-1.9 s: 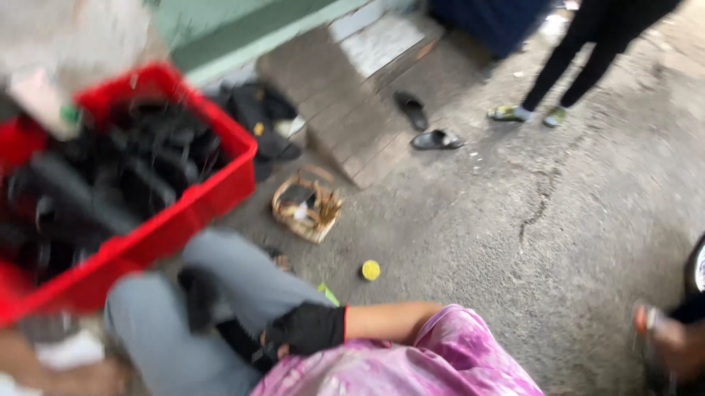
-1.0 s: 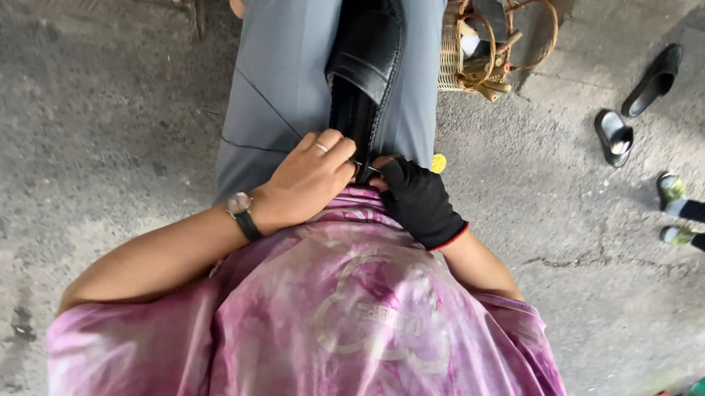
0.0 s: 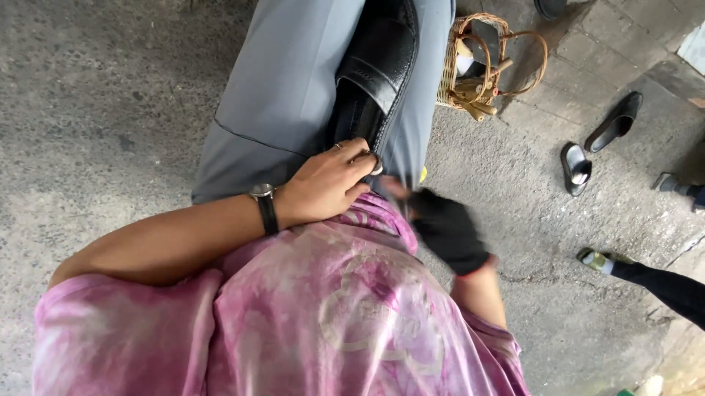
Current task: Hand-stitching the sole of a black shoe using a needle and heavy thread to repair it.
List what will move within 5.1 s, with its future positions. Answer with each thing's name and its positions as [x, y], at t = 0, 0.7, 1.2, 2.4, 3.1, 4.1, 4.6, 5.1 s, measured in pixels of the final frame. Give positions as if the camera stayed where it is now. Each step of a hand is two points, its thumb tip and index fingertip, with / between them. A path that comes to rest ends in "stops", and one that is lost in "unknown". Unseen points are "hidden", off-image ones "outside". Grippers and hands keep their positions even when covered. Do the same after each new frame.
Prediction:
wooden-handled stitching awl: [405, 206] [369, 197] [580, 226] [376, 184] [380, 186] [373, 196] [377, 196] [386, 187]
heavy black thread: [270, 146] [229, 145] [441, 192] hidden [289, 145] hidden hidden [299, 123]
left hand: [369, 193]/[368, 174] [354, 211]/[356, 183] [344, 173]/[340, 169] [351, 188]/[336, 164] [290, 99]/[259, 90] [351, 194]/[347, 162] [360, 194]/[345, 181] [242, 84]/[248, 101]
right hand: [406, 210]/[392, 188] [354, 195]/[359, 192] [633, 216]/[616, 217] [377, 182]/[372, 177] [380, 186]/[372, 180] [374, 193]/[370, 190] [369, 193]/[365, 187] [393, 193]/[381, 175]

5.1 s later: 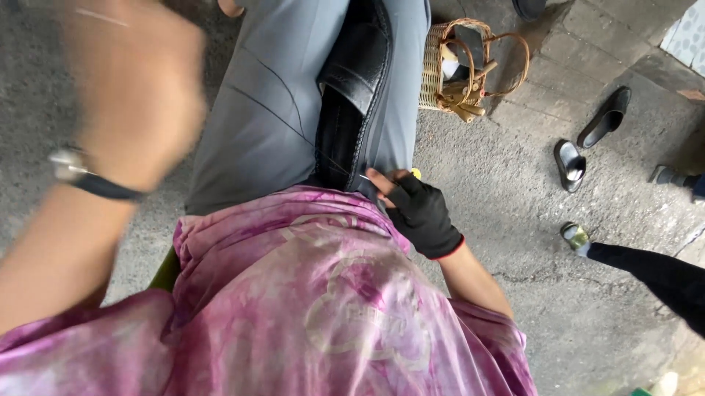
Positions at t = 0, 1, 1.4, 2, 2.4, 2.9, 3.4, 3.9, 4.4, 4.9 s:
black leather slide sandal: [351, 93] [357, 83] [370, 95] [369, 97] [367, 100] [362, 94] [361, 93] [358, 101] [353, 88] [364, 110]
wooden-handled stitching awl: [378, 184] [366, 174] [403, 180] [402, 190] [399, 186] [391, 181] [388, 184] [385, 181] [406, 175] [426, 169]
heavy black thread: [289, 123] [283, 118] [272, 116] stops
left hand: [229, 85]/[235, 102] [351, 188]/[344, 148] [390, 206]/[374, 164] [379, 183]/[396, 173] [361, 173]/[392, 163] [359, 173]/[371, 176] [355, 184]/[368, 163] [346, 192]/[368, 153] [341, 201]/[360, 156] [359, 207]/[370, 173]
right hand: [386, 190]/[373, 172] [373, 183]/[358, 159] [395, 177]/[391, 171] [386, 188]/[394, 170] [394, 201]/[392, 178] [389, 194]/[387, 173] [387, 193]/[384, 171] [390, 190]/[377, 175] [377, 193]/[367, 190] [414, 177]/[420, 150]

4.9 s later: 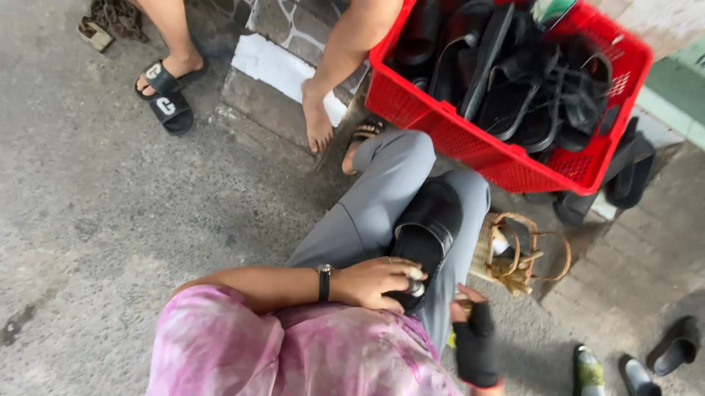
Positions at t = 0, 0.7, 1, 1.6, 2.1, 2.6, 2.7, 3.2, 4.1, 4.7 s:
black leather slide sandal: [423, 242] [418, 238] [415, 240] [417, 238] [417, 234] [419, 233] [419, 232] [426, 226] [419, 227] [417, 228]
wooden-handled stitching awl: [464, 305] [442, 268] [441, 268] [441, 274] [436, 273] [450, 282] [478, 297] [458, 360] [457, 316] [424, 295]
heavy black thread: [352, 222] [349, 234] [348, 239] stops
left hand: [403, 314]/[418, 289] [373, 266]/[361, 261] [257, 159]/[259, 171] [413, 307]/[396, 291] [406, 292]/[392, 285] [410, 294]/[397, 286] [410, 291]/[400, 284] [398, 286]/[398, 278] [412, 299]/[422, 251] [405, 301]/[411, 260]
right hand: [452, 309]/[460, 288] [424, 266]/[444, 250] [422, 266]/[440, 250] [432, 262]/[442, 250] [426, 265]/[437, 253] [448, 275]/[457, 266] [477, 289]/[481, 285] [456, 361]/[460, 360] [456, 320]/[452, 307] [434, 302]/[420, 284]

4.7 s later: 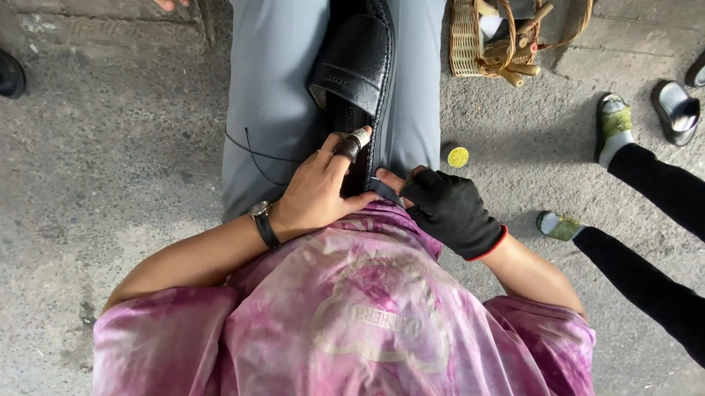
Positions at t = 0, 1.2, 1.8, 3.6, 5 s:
wooden-handled stitching awl: [391, 185] [383, 179] [383, 181] [427, 190] [436, 178]
heavy black thread: [264, 156] [236, 160] [258, 169] [278, 168] [266, 171]
left hand: [375, 195]/[361, 145] [354, 210]/[350, 191] [354, 191]/[352, 150] [393, 195]/[393, 145] [389, 198]/[386, 150]
right hand: [406, 187]/[382, 174] [382, 186]/[382, 172] [384, 191]/[378, 173] [426, 209]/[426, 170] [413, 159]/[417, 155]

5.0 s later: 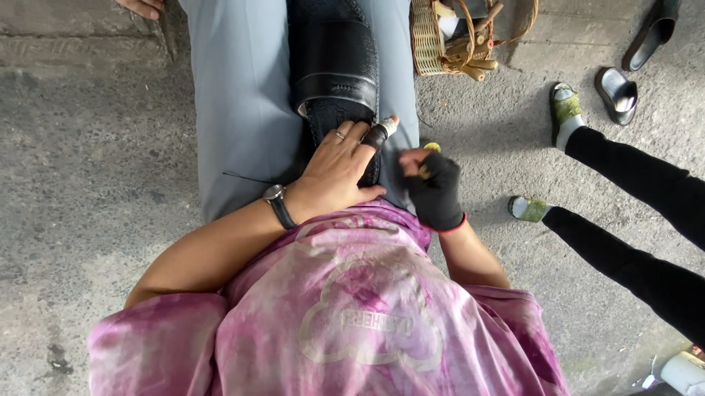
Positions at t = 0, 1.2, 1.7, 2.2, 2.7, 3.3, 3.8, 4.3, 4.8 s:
black leather slide sandal: [336, 93] [393, 76] [380, 63] [359, 81] [364, 80] [388, 86] [396, 90] [392, 88] [401, 84]
wooden-handled stitching awl: [422, 171] [513, 64] [491, 96] [468, 130] [443, 166] [437, 159] [443, 155] [437, 157] [428, 149]
heavy black thread: [253, 179] hidden hidden hidden hidden hidden [433, 125] [425, 125] [422, 122]
left hand: [379, 194]/[373, 147] [397, 98]/[382, 23] [394, 94]/[384, 13] [369, 99]/[351, 67] [401, 102]/[377, 22] [434, 89]/[410, 24] [430, 90]/[407, 31] [443, 89]/[416, 36] [469, 94]/[449, 45]
right hand: [398, 154]/[402, 150] [500, 58]/[507, 56] [412, 107]/[409, 107] [424, 57]/[421, 54] [455, 145]/[436, 147] [426, 158]/[424, 142] [419, 156]/[439, 142] [421, 154]/[427, 157] [416, 139]/[425, 161]

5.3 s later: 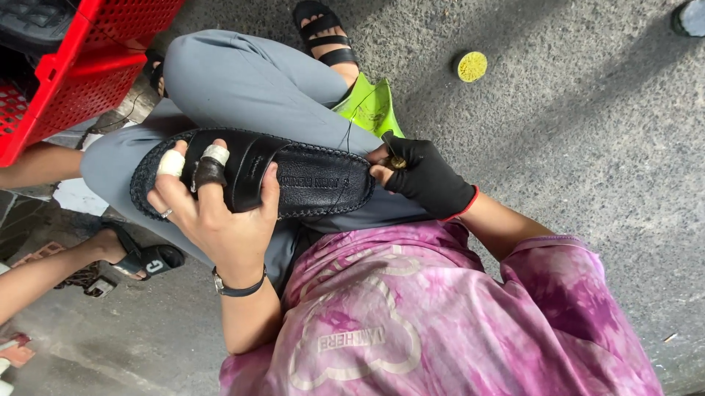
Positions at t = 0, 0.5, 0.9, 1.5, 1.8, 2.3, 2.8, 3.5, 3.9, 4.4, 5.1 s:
black leather slide sandal: [253, 175] [254, 178] [253, 181] [255, 183] [259, 178] [239, 184] [204, 227] [198, 223] [198, 225] [199, 223] [206, 223]
wooden-handled stitching awl: [392, 162] [395, 167] [387, 172] [389, 169] [392, 181] [339, 202] [295, 244] [322, 203] [316, 207] [316, 215] [313, 220]
heavy black thread: [349, 136] [349, 136] [348, 133] [348, 137] [372, 156] [328, 169] [272, 255] [270, 235] [266, 238] [267, 242] [259, 241]
left hand: [272, 163]/[222, 146] [273, 172]/[221, 155] [272, 174]/[222, 159] [276, 180]/[224, 161] [275, 203]/[219, 176] [326, 250]/[277, 227] [285, 261]/[267, 258] [237, 235]/[233, 252] [235, 237]/[231, 256] [234, 235]/[231, 252] [226, 241]/[227, 254]
right hand: [372, 171]/[368, 163] [373, 171]/[375, 168] [372, 167]/[355, 164] [371, 174]/[368, 169] [368, 207]/[363, 174] [317, 229]/[317, 191] [278, 253]/[284, 236] [347, 200]/[307, 210] [337, 206]/[305, 215] [330, 211]/[302, 220] [317, 223]/[297, 218]

